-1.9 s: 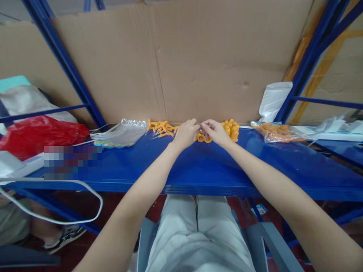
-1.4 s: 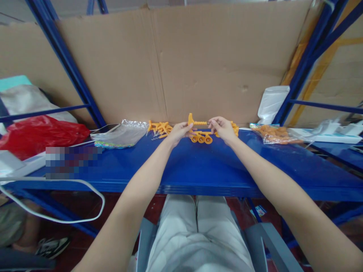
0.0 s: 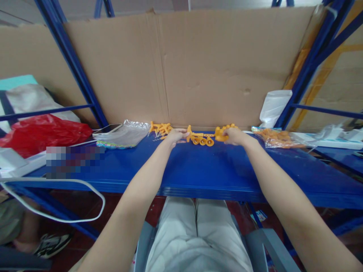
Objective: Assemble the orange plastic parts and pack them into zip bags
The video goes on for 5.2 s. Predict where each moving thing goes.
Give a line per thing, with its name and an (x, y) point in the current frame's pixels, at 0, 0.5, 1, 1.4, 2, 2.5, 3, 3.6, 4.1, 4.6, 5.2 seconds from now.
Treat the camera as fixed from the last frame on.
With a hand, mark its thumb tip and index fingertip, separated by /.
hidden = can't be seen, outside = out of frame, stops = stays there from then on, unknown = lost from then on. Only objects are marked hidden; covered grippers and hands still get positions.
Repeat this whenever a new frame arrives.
orange bell-ended tube: (222, 138) (218, 137) (211, 136) (209, 133) (208, 136) (207, 137) (207, 136) stops
right hand: (226, 142)/(222, 138) (221, 140)/(217, 136) (210, 139)/(208, 132) (212, 135)/(212, 131) (210, 133)/(211, 135) (209, 132)/(210, 136) (207, 137)/(209, 135) (210, 128)/(211, 141) (210, 126)/(212, 142) (207, 133)/(211, 138) (210, 124)/(215, 139)

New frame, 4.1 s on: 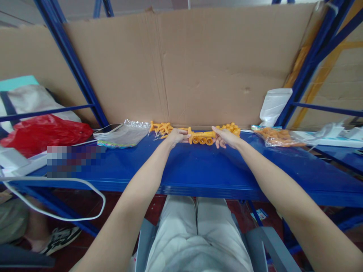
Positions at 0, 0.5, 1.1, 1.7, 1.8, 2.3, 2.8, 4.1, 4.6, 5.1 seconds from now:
orange T-handle plunger: hidden hidden hidden hidden hidden hidden hidden (184, 130) (183, 123) (181, 115)
left hand: (192, 138)/(192, 134) (192, 138)/(191, 135) (193, 137)/(192, 135) (191, 136)/(191, 134) (190, 136)/(190, 134) (189, 130)/(189, 128) (190, 134)/(187, 126) (182, 134)/(183, 131) (192, 131)/(191, 130) (184, 119)/(185, 118)
right hand: (210, 125)/(212, 141) (207, 132)/(211, 137) (209, 123)/(215, 138) (210, 125)/(209, 134) (209, 130)/(208, 130) (208, 131)/(206, 132) (210, 130)/(208, 135) (212, 134)/(211, 129) (214, 132)/(211, 130) (216, 128)/(212, 129)

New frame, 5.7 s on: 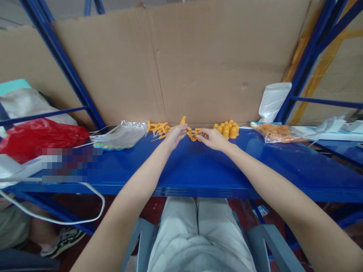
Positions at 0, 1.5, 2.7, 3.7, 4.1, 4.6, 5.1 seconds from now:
orange T-handle plunger: (184, 123) (187, 129) (188, 132) stops
small metal spring: (194, 132) (207, 125) (195, 132) (196, 134) (196, 134) (195, 134) hidden
orange bell-ended tube: hidden hidden (223, 134) (215, 133) (210, 133) (205, 132) (205, 132)
left hand: (188, 127)/(189, 121) (190, 130)/(188, 128) (191, 133)/(189, 131) stops
right hand: (196, 136)/(195, 135) (217, 123)/(213, 124) (219, 139)/(223, 139) (218, 137)/(214, 133) (213, 136)/(209, 132) (208, 133)/(209, 132) (206, 129)/(209, 133)

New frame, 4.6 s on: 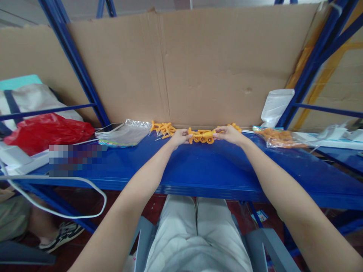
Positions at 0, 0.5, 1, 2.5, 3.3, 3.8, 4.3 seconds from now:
orange T-handle plunger: (192, 135) (191, 135) (192, 135) (193, 136) (180, 131) (186, 126) hidden
orange bell-ended tube: (208, 134) (208, 134) (208, 134) (208, 135) (189, 143) (189, 138) hidden
left hand: (193, 136)/(192, 134) (193, 135)/(192, 134) (194, 136)/(192, 134) (194, 137)/(193, 134) (177, 128)/(179, 126) (184, 124)/(185, 123) unknown
right hand: (211, 135)/(212, 134) (209, 131)/(212, 134) (210, 128)/(215, 140) (209, 130)/(210, 139) (218, 133)/(217, 138) stops

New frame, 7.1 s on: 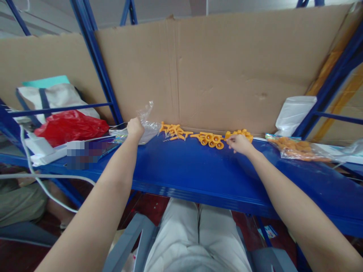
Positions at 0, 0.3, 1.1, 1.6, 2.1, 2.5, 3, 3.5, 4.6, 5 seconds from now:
clear zip bag: (143, 118) (159, 100) (180, 147) (177, 146) (177, 146) (176, 146) (175, 146) (175, 146) (181, 144) (181, 144)
bunch of assembled orange plungers: hidden hidden hidden hidden hidden hidden (219, 141) (220, 134) (204, 144) (198, 146)
left hand: (138, 126)/(140, 122) (155, 115)/(160, 113) (168, 153)/(170, 153) (202, 146)/(196, 145) (202, 149)/(196, 148) (200, 148)/(195, 149) (199, 148)/(196, 150) (198, 147)/(196, 151) (201, 139)/(198, 144) (203, 137)/(201, 142)
right hand: (227, 140)/(226, 146) (227, 139)/(226, 145) (217, 140)/(214, 132) (219, 143)/(217, 141) (216, 143)/(221, 138) (213, 144)/(220, 140) (216, 143)/(221, 141) (224, 135)/(226, 130) (208, 146)/(208, 140) (202, 150)/(202, 144)

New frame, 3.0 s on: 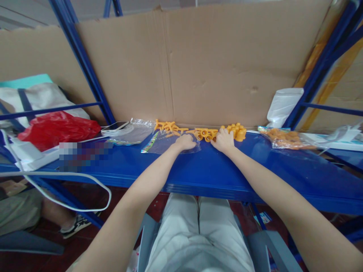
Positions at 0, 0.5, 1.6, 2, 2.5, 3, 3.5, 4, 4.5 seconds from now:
clear zip bag: (171, 143) (171, 143) (177, 141) (176, 141) (175, 141) (175, 141) (178, 141) stops
bunch of assembled orange plungers: (214, 136) (215, 129) (199, 139) (194, 142) (175, 145) (171, 144) (178, 144) (174, 144) (174, 145)
left hand: (195, 143)/(192, 146) (194, 143)/(192, 147) (197, 135)/(194, 139) (198, 132)/(196, 138) (197, 135)/(196, 139) (197, 134)/(194, 138) (177, 128)/(177, 132) (166, 135)/(166, 135) (172, 130)/(171, 129)
right hand: (211, 138)/(216, 136) (219, 130)/(220, 125) (203, 142)/(203, 135) (198, 145)/(197, 140) (189, 145)/(186, 140) (182, 144)/(182, 143) (181, 148)/(186, 147) (182, 147)/(183, 147) (182, 147)/(183, 148)

